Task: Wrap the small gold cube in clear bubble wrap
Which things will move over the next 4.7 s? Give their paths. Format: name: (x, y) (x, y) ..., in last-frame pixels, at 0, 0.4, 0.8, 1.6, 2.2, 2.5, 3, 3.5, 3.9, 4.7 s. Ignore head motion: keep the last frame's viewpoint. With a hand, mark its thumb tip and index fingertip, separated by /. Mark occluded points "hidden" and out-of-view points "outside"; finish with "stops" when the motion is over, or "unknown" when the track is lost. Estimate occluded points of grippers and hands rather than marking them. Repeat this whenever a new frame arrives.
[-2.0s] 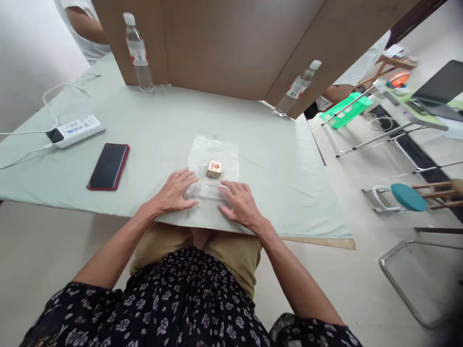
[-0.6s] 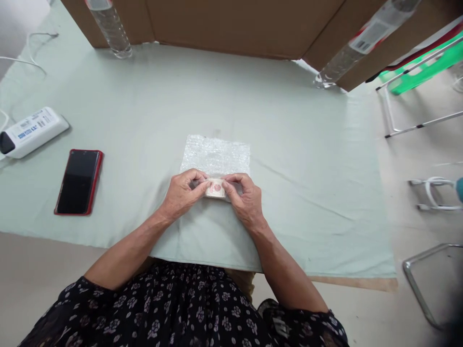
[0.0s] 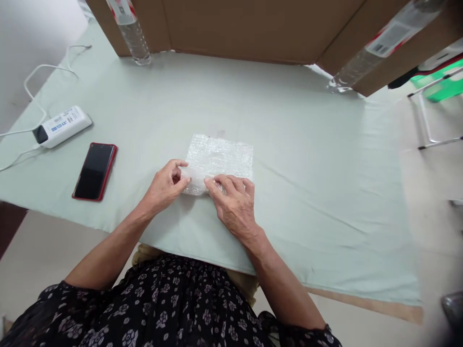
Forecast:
clear bubble wrap sheet: (218, 166) (216, 166) (219, 166) (230, 170) (230, 169) (224, 165) (218, 164) (218, 169) (220, 168) (223, 168)
left hand: (191, 179)/(189, 167) (187, 178)/(175, 169) (195, 177)/(186, 181) (214, 187)/(218, 184) (216, 187)/(224, 184) (217, 187)/(222, 186) (211, 190)/(219, 168) (208, 186)/(211, 178) (216, 184)/(214, 182) (215, 180)/(214, 181)
right hand: (215, 191)/(204, 181) (214, 191)/(202, 183) (214, 191)/(201, 182) (244, 184)/(243, 181) (237, 183)/(256, 166) (226, 182)/(237, 163) (217, 193)/(219, 169) (225, 188)/(230, 169) (224, 189)/(232, 168) (224, 180)/(230, 186)

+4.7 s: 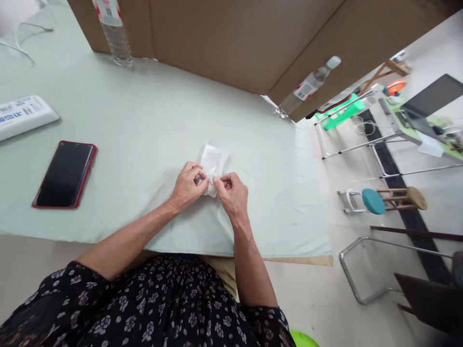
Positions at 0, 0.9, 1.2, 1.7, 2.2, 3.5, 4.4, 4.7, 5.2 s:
clear bubble wrap sheet: (213, 169) (214, 169) (216, 170) (218, 171) (217, 169) (221, 174) (212, 170) stops
left hand: (206, 179)/(205, 181) (207, 181)/(209, 180) (200, 185)/(208, 178) (206, 185)/(205, 179) (198, 176)/(193, 179) (208, 191)/(214, 190) (210, 192)/(216, 189) stops
right hand: (216, 179)/(220, 184) (209, 196)/(218, 185) (217, 194)/(219, 189) (226, 193)/(229, 188) (206, 195)/(205, 183) (222, 196)/(232, 188) (221, 185)/(220, 187) (227, 184)/(226, 190) (226, 183)/(225, 186)

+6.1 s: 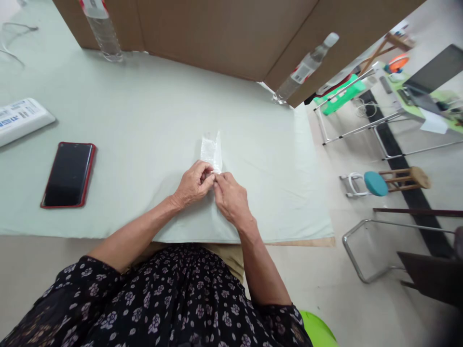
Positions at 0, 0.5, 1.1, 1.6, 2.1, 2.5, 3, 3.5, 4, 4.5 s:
clear bubble wrap sheet: (211, 157) (211, 159) (211, 160) (222, 169) (213, 186) (212, 172) stops
left hand: (212, 176)/(213, 174) (213, 180)/(214, 180) (212, 180)/(219, 174) (211, 180)/(218, 173) (205, 182)/(209, 172) (210, 179)/(212, 167) (211, 174)/(209, 158) (211, 176)/(208, 158) (212, 176)/(207, 156) (212, 173)/(206, 154)
right hand: (216, 183)/(209, 175) (228, 165)/(224, 162) (210, 155)/(213, 155) (218, 165)/(213, 167) (216, 189)/(207, 175) (216, 169)/(209, 167) (214, 176)/(212, 163) (209, 182)/(214, 162) (206, 184)/(210, 170) (212, 175)/(219, 149)

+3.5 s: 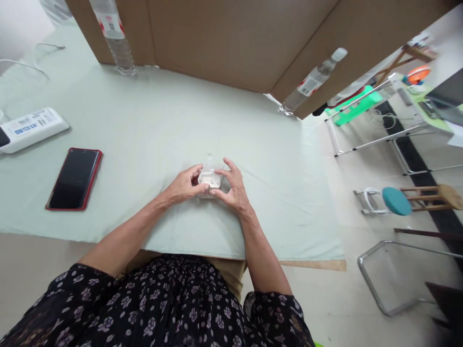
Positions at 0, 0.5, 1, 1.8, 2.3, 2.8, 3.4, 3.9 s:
small gold cube: (209, 183) (210, 185) (210, 188) (206, 192) (206, 192) (204, 188) (203, 183) (204, 182)
clear bubble wrap sheet: (209, 179) (211, 181) (211, 182) (207, 184) (206, 188) (204, 187) (203, 182) (203, 181)
left hand: (209, 187)/(208, 168) (210, 187)/(207, 166) (210, 184)/(207, 164) (208, 184)/(208, 168) (209, 183)/(211, 178) (207, 173)/(207, 181) (198, 179)/(202, 170) (198, 180)/(203, 166)
right hand: (207, 192)/(214, 173) (204, 194)/(210, 180) (210, 186)/(219, 160) (209, 186)/(214, 165) (210, 176)/(208, 179) (208, 185)/(205, 180) (200, 189)/(200, 177) (199, 189)/(198, 182)

